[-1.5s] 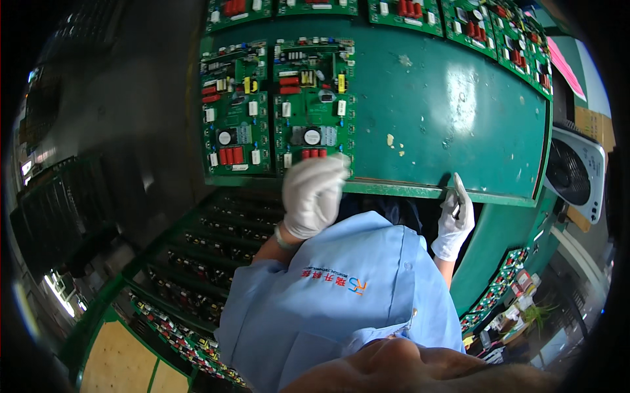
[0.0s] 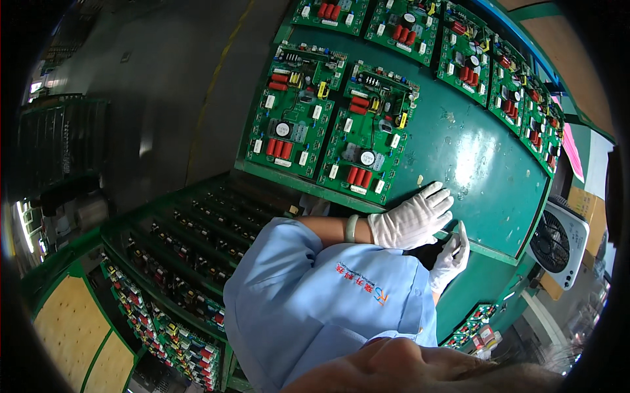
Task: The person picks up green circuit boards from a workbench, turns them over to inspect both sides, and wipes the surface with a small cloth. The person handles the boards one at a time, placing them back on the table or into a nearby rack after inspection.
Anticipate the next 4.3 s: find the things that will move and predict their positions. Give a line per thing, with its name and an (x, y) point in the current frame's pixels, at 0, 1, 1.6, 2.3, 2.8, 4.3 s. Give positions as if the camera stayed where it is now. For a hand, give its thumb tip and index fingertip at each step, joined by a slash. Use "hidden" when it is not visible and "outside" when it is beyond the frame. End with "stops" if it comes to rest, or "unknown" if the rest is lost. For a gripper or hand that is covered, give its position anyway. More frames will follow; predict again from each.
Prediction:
red plastic stool: hidden hidden hidden (348, 275) (344, 264) hidden
flat metal tool with taped grip: (457, 253) (447, 278) (443, 297) hidden hidden hidden
left hand: (435, 242)/(449, 214) (433, 238)/(448, 214) (481, 285)/(490, 283) (441, 311)/(445, 320) (422, 311)/(422, 323) (419, 316)/(421, 325)
right hand: (456, 237)/(463, 226) (451, 263)/(460, 253) (446, 294)/(453, 289) (355, 268)/(351, 265) (356, 258)/(352, 254) (360, 279)/(362, 277)

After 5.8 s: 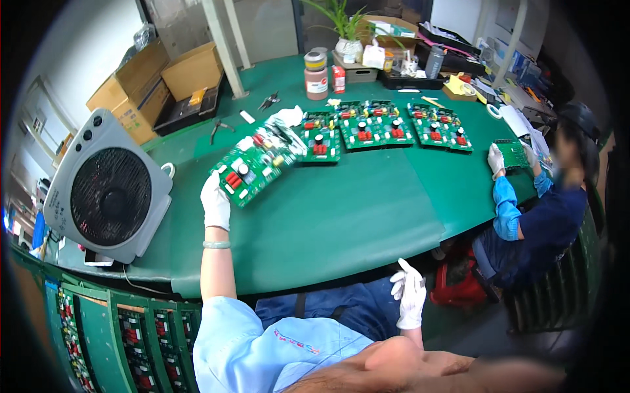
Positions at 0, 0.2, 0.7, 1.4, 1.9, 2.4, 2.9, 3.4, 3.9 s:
green circuit board with red capacitors: (258, 162) (288, 227) (289, 233) (289, 229) (291, 230) (291, 230) stops
left hand: (215, 173)/(224, 166) (246, 206)/(253, 205) (248, 216)/(256, 216) (245, 217)/(253, 216) (246, 215)/(255, 216) (247, 215)/(254, 216) (240, 225)/(248, 219) (241, 231)/(252, 227) (238, 222)/(256, 222)
right hand: (411, 272)/(402, 263) (381, 243)/(373, 236) (354, 233)/(360, 240) (354, 235)/(362, 245) (352, 235)/(360, 246) (353, 235)/(360, 247) (354, 231)/(351, 231) (361, 227)/(357, 221) (361, 227)/(357, 220)

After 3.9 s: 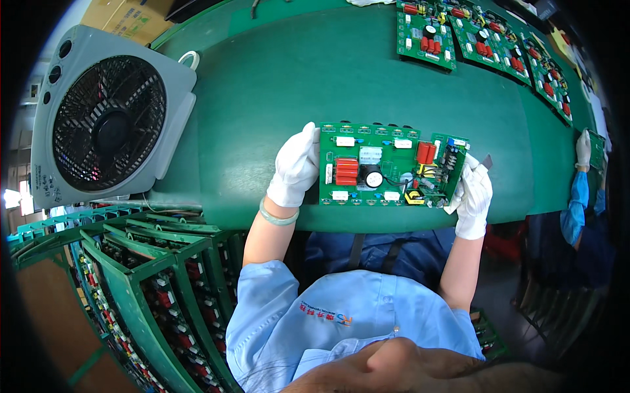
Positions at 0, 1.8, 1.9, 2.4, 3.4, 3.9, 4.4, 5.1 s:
green circuit board with red capacitors: (392, 165) (392, 166) (393, 165) (392, 164) (390, 159) (391, 161) (399, 175) (397, 185)
flat metal tool with taped grip: (484, 165) (483, 173) (483, 173) (483, 172) (478, 165) (476, 168) (476, 176) (480, 178)
left hand: (304, 128)/(333, 131) (318, 123)/(327, 119) (318, 123)/(327, 117) (320, 121)/(330, 119) (324, 119)/(334, 120) (328, 121)/(335, 126) (337, 144)/(332, 149) (335, 190)/(333, 173)
right hand: (466, 165)/(459, 151) (461, 177)/(462, 195) (463, 176)/(464, 195) (461, 173)/(464, 189) (461, 164)/(453, 152) (460, 167)/(452, 154) (461, 175)/(456, 165) (465, 176)/(462, 159)

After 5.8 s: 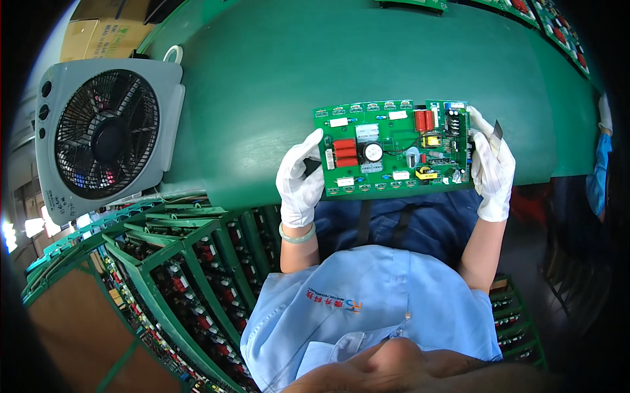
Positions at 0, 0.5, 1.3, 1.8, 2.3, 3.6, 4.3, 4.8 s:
green circuit board with red capacitors: (394, 148) (393, 147) (395, 147) (395, 144) (402, 142) (415, 131) (413, 141) (410, 135)
flat metal tool with taped grip: (495, 138) (494, 137) (500, 156) (494, 155) (497, 155) (540, 157) (458, 191) (452, 199)
left hand: (334, 165)/(317, 133) (332, 164)/(313, 130) (321, 155)/(306, 128) (321, 153)/(306, 127) (323, 149)/(315, 121) (364, 145)/(374, 108) (353, 169)/(389, 127) (350, 161)/(385, 108)
right hand: (481, 136)/(476, 114) (478, 138)/(475, 116) (481, 157)/(479, 126) (471, 155)/(473, 126) (473, 153)/(474, 125) (533, 139)/(529, 118) (449, 178)/(437, 155) (442, 184)/(430, 160)

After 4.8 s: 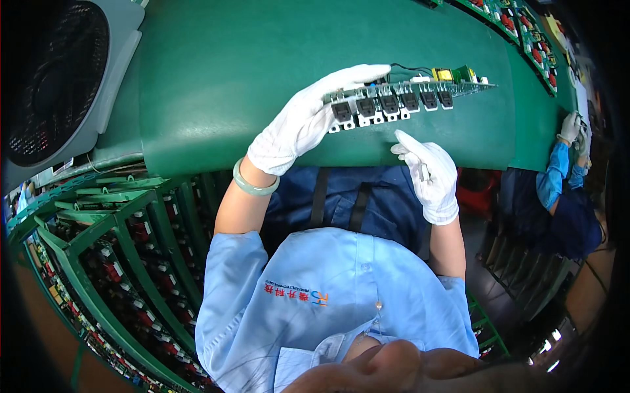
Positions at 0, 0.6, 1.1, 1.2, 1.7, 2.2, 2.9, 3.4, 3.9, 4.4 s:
green circuit board with red capacitors: (406, 96) (425, 140) (425, 135) (418, 128) (396, 90) (424, 119) (414, 114) (413, 117) (415, 121) (407, 120)
flat metal tool with taped grip: (423, 172) (426, 179) (429, 185) (427, 184) (423, 185) (409, 196) (397, 197) (388, 197) (386, 196) (451, 201)
left hand: (344, 110)/(375, 70) (378, 167)/(400, 141) (370, 155)/(385, 138) (366, 145)/(378, 124) (339, 110)/(340, 91) (360, 159)/(378, 122) (352, 161)/(368, 113) (353, 159)/(366, 115) (357, 153)/(369, 120) (377, 217)/(388, 167)
right hand: (414, 157)/(404, 132) (412, 169)/(420, 172) (409, 165)/(416, 166) (408, 166)/(412, 157) (404, 167)/(400, 148) (390, 183)/(390, 167) (382, 194)/(380, 173) (378, 193)/(379, 176) (375, 191)/(375, 174) (427, 186)/(433, 166)

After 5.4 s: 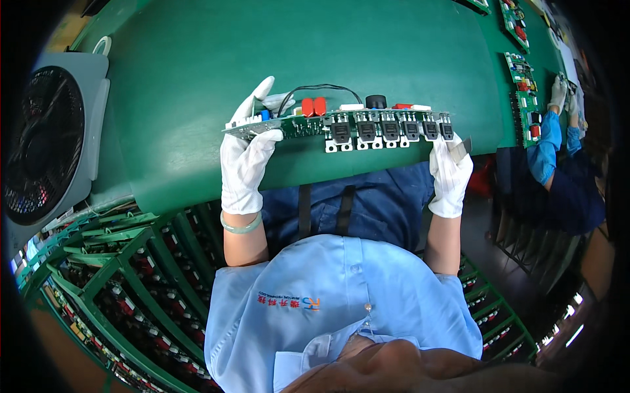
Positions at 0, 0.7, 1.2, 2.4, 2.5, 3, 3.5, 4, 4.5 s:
green circuit board with red capacitors: (340, 124) (342, 122) (340, 124) (332, 114) (332, 115) (326, 120) (325, 122) (324, 127) (325, 129)
flat metal tool with taped grip: (460, 150) (451, 143) (391, 183) (451, 117) (452, 118) (449, 121) (447, 124) (449, 128) (448, 131)
left hand: (282, 134)/(266, 86) (280, 135)/(257, 81) (282, 135)/(267, 83) (257, 106)/(262, 96) (240, 105)/(258, 98) (203, 116)/(239, 102) (203, 116)/(239, 100) unknown
right hand: (438, 139)/(435, 125) (429, 134)/(429, 118) (393, 168)/(386, 156) (426, 115)/(404, 91) (426, 116)/(404, 92) (416, 120)/(402, 94) (414, 122)/(402, 97) (420, 129)/(407, 99) (419, 131)/(402, 106)

